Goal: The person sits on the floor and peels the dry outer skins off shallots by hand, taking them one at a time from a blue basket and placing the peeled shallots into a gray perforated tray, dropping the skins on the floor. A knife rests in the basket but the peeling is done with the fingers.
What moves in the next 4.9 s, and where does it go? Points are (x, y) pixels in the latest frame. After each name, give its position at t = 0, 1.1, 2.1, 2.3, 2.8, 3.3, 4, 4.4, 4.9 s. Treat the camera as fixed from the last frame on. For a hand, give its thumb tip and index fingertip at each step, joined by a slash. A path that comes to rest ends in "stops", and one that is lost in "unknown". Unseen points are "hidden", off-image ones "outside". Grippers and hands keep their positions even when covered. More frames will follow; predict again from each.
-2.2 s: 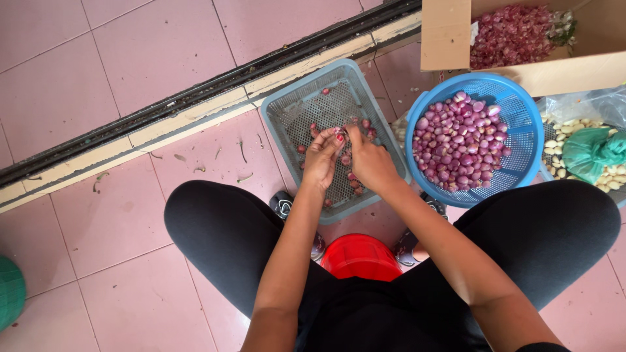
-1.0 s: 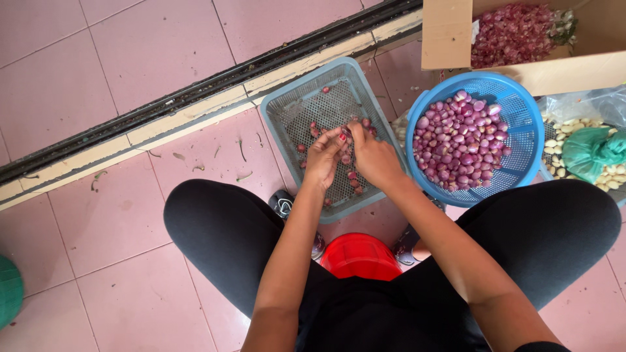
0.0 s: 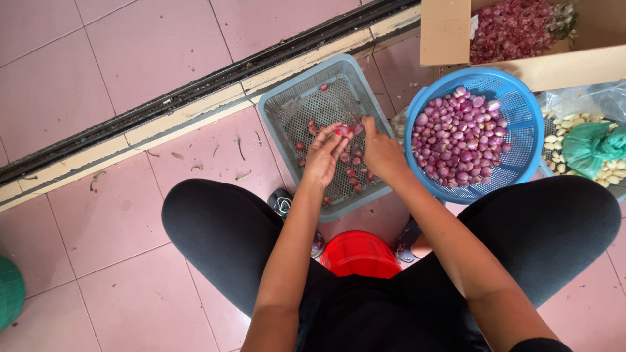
right hand: (367, 146)/(366, 122) (350, 151)/(350, 129) (355, 150)/(361, 122) (357, 143)/(366, 120) (351, 146)/(349, 126) (357, 145)/(356, 120) (356, 147)/(350, 125) stops

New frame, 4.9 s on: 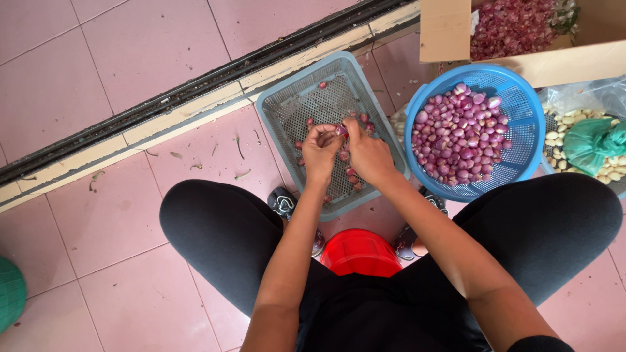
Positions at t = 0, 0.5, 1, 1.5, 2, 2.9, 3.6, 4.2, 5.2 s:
small purple shallot: (340, 129) (339, 127) (334, 126) (336, 129) (340, 127) (397, 125) hidden hidden hidden
reddish unpeeled shallot: hidden hidden hidden hidden hidden (352, 146) (345, 144) (348, 128) (350, 129)
left hand: (343, 136)/(335, 127) (337, 131)/(334, 120) (333, 129)/(331, 116) (335, 130)/(334, 120) (338, 131)/(337, 118) (353, 147)/(356, 140) (351, 146)/(345, 138) (347, 129)/(341, 123) (346, 132)/(347, 124)
right hand: (355, 146)/(349, 121) (358, 147)/(357, 116) (362, 137)/(363, 116) (352, 145)/(346, 122) (351, 140)/(349, 121) (396, 128)/(403, 119) (376, 134)/(380, 116) (357, 141)/(357, 119) (357, 142)/(365, 120)

